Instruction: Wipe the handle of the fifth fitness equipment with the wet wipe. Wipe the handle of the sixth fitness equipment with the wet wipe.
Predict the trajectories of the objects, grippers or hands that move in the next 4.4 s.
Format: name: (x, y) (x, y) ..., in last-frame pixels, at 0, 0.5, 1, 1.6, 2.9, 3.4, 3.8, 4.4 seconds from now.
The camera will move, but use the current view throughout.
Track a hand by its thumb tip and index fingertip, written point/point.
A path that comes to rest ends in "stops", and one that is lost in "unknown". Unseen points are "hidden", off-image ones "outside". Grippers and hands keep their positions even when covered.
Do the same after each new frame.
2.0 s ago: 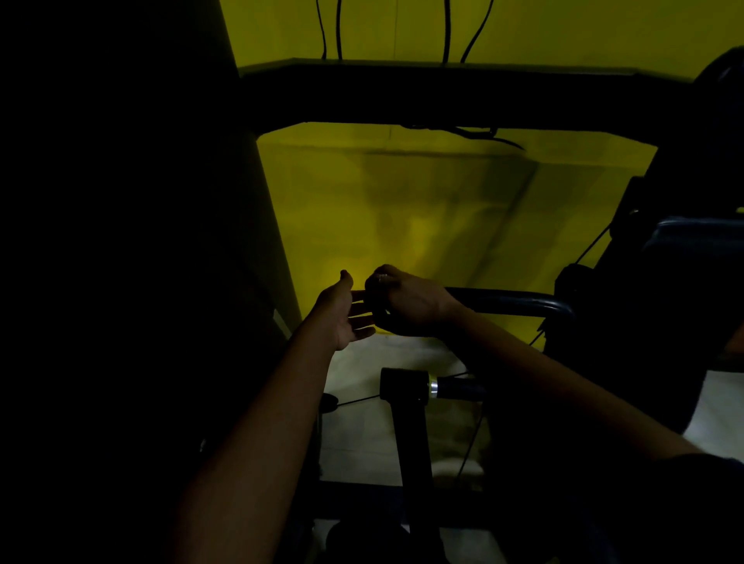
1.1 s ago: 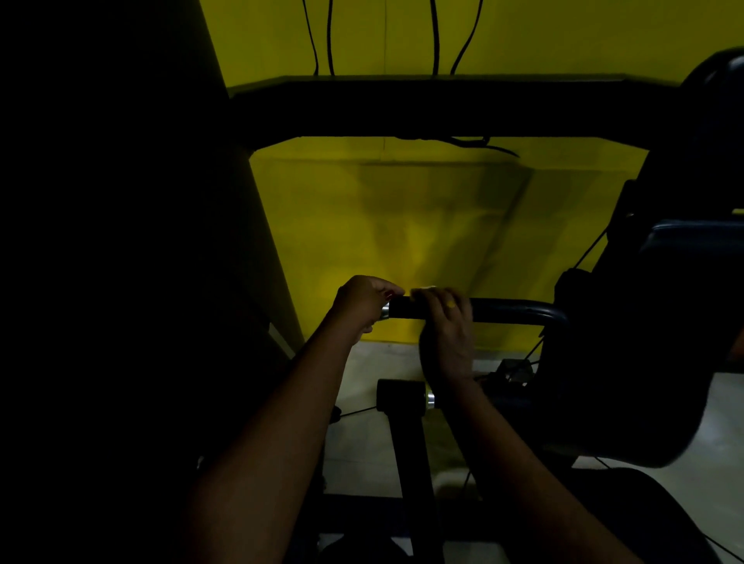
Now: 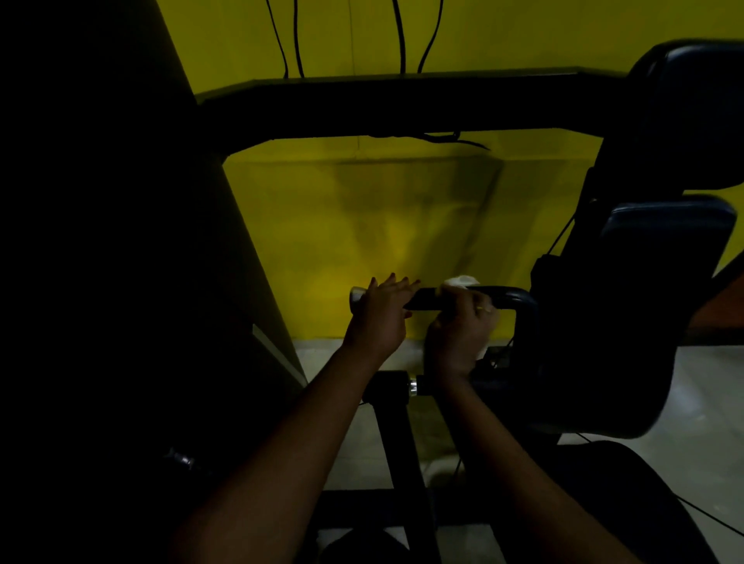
white wet wipe: (460, 284) (413, 334) (327, 481) outside hidden hidden outside outside
left hand: (403, 305)/(417, 275) (404, 345)/(408, 323) (332, 484)/(324, 485) unknown
right hand: (446, 312)/(442, 289) (412, 338)/(411, 331) (339, 482)/(327, 476) outside unknown

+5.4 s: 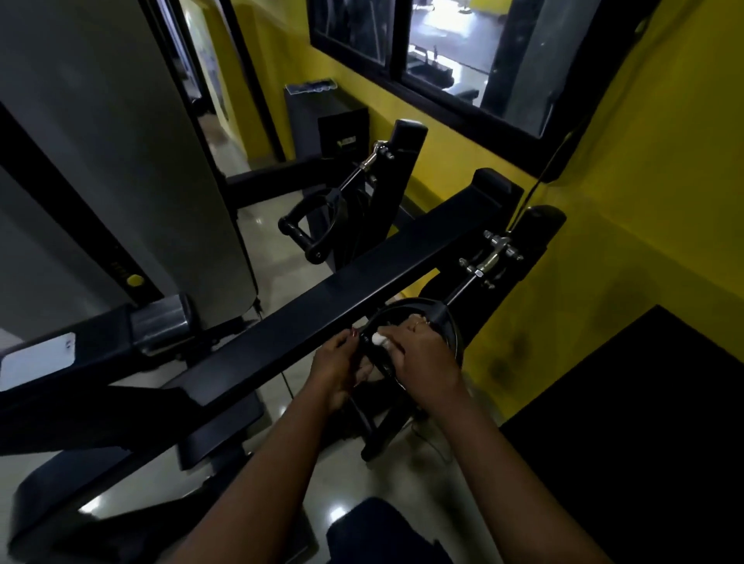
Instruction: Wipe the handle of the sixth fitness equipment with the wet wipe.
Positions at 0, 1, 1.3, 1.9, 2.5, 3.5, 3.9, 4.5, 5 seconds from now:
white wet wipe: (379, 340) (372, 357) (383, 362) (368, 343) (364, 327) (386, 374) (398, 376) (385, 371) (391, 365)
left hand: (357, 338)/(356, 334) (364, 352)/(369, 347) (367, 347)/(371, 351) (365, 330)/(367, 339) (357, 332)/(358, 337) (368, 331)/(366, 334) (381, 325)/(367, 335) (372, 332)/(366, 336) (375, 348)/(368, 337)
right hand: (392, 341)/(382, 325) (388, 384)/(375, 367) (411, 440)/(390, 388) (376, 343)/(376, 343) (369, 323)/(369, 328) (392, 361)/(380, 359) (401, 392)/(397, 387) (392, 368)/(387, 361) (396, 360)/(395, 350)

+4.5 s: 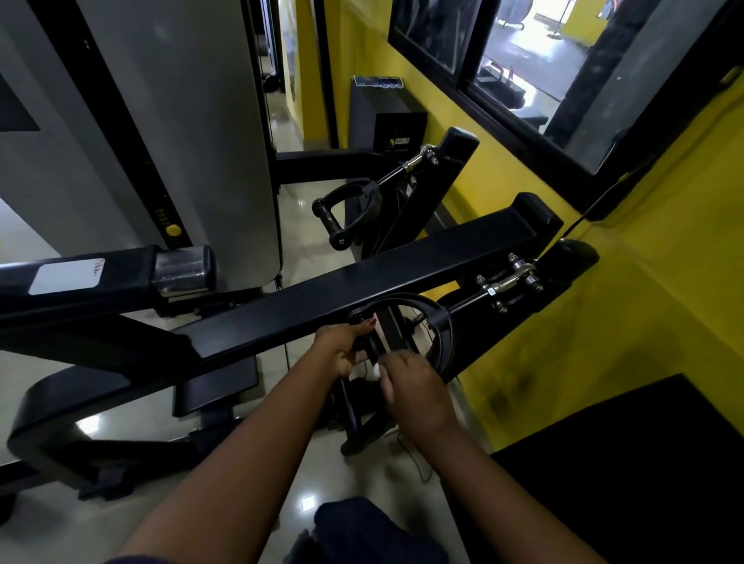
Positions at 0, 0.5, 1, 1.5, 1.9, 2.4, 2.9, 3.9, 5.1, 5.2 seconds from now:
white wet wipe: (378, 367) (385, 363) (381, 360) (376, 330) (379, 354) (388, 381) (393, 373) (398, 396) (414, 382) (402, 381)
black D-shaped machine handle: (402, 336) (403, 337) (402, 332) (400, 329) (404, 334) (404, 335) (406, 333) (404, 343) (418, 378) (416, 373)
left hand: (375, 327)/(369, 330) (374, 344)/(370, 332) (373, 325)/(383, 333) (368, 332)/(379, 332) (370, 321)/(377, 335) (362, 313)/(370, 347) (360, 314)/(373, 347) (398, 352)/(394, 369) (423, 376)/(420, 409) (408, 375)/(406, 407)
right hand: (384, 366)/(382, 359) (391, 359)/(393, 349) (392, 352)/(389, 347) (385, 328)/(384, 328) (396, 356)/(389, 352) (403, 401)/(399, 386) (387, 372)/(394, 360) (414, 407)/(403, 385) (410, 395)/(411, 381) (394, 398)/(396, 384)

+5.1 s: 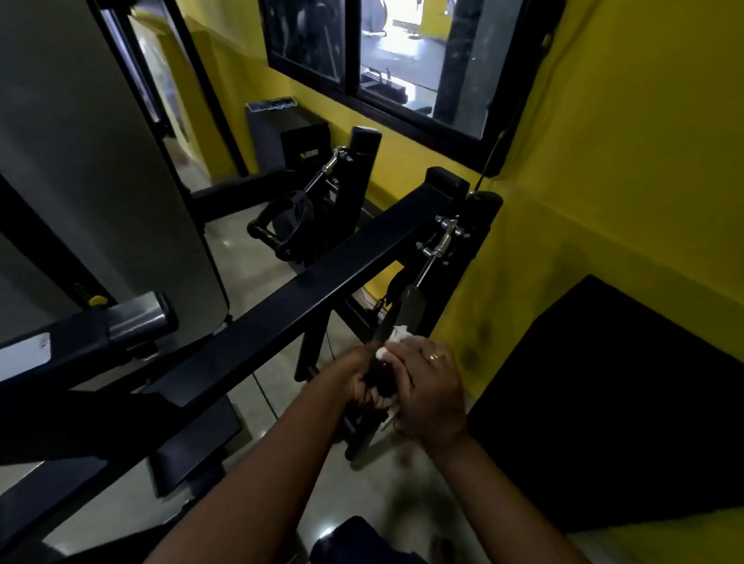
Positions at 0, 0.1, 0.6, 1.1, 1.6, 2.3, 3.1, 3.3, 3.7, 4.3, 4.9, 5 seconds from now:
white wet wipe: (393, 342) (383, 343) (375, 349) (396, 350) (374, 320) (376, 312) (400, 291) (397, 318) (413, 320) (411, 303) (402, 348) (406, 319)
black D-shaped machine handle: (395, 341) (393, 338) (388, 332) (386, 333) (378, 328) (379, 329) (383, 326) (381, 325) (378, 326) (374, 324) stops
left hand: (398, 338)/(405, 365) (386, 343)/(393, 368) (382, 343)/(391, 363) (395, 345)/(397, 365) (368, 339)/(377, 343) (372, 340)/(381, 343) (377, 342)/(384, 346) (382, 345)/(388, 346) (395, 357)/(371, 340) (388, 352)/(356, 332) (387, 352)/(363, 328) (389, 352)/(363, 326)
right hand: (393, 353)/(390, 342) (381, 359)/(378, 348) (374, 359)/(373, 352) (392, 350)/(401, 343) (382, 325)/(378, 308) (384, 325)/(374, 312) (409, 301)/(403, 279) (407, 335)/(399, 310) (417, 344)/(414, 322) (411, 367)/(411, 315) (412, 371)/(402, 347) (416, 344)/(405, 322)

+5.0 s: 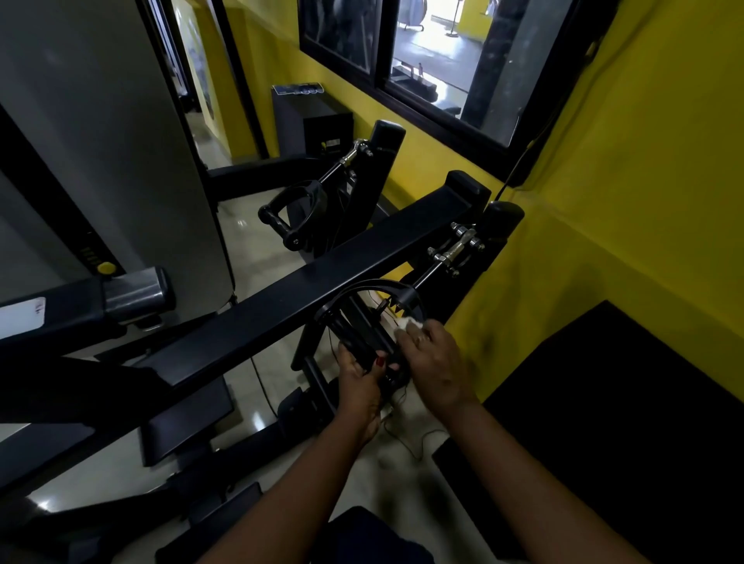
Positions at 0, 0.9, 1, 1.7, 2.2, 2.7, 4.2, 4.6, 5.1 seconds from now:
white wet wipe: (408, 326) (401, 335) (405, 316) (395, 295) (402, 310) (422, 281) (429, 264) (396, 292) (403, 282)
left hand: (387, 358)/(362, 328) (383, 365)/(358, 337) (382, 368)/(360, 341) (382, 373)/(361, 338) (384, 371)/(360, 334) (384, 373)/(356, 338) (378, 366)/(349, 324) (379, 358)/(356, 330) (351, 321)/(345, 316)
right hand: (415, 353)/(406, 328) (407, 357)/(402, 348) (414, 337)/(408, 326) (390, 320)/(388, 308) (408, 319)/(402, 308) (426, 295)/(423, 274) (432, 272)/(435, 268) (413, 301)/(403, 292) (409, 289)/(402, 277)

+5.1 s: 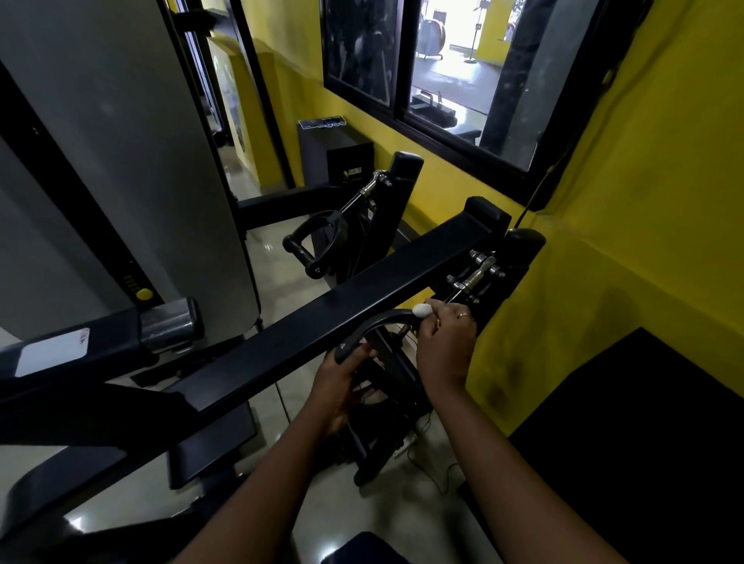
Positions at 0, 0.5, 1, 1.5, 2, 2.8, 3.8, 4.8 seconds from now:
white wet wipe: (422, 310) (373, 322) (373, 325) (399, 327) (415, 335) (394, 343) (363, 351) (413, 390)
left hand: (370, 350)/(365, 345) (375, 361)/(361, 347) (375, 364)/(361, 350) (374, 368)/(361, 352) (382, 373)/(363, 354) (381, 375)/(363, 354) (379, 385)/(370, 358) (380, 376)/(387, 375)
right hand: (428, 318)/(421, 305) (389, 323)/(379, 307) (397, 324)/(378, 315) (398, 335)/(404, 331) (404, 334)/(406, 329) (396, 336)/(394, 333) (384, 349)/(375, 335) (424, 383)/(418, 370)

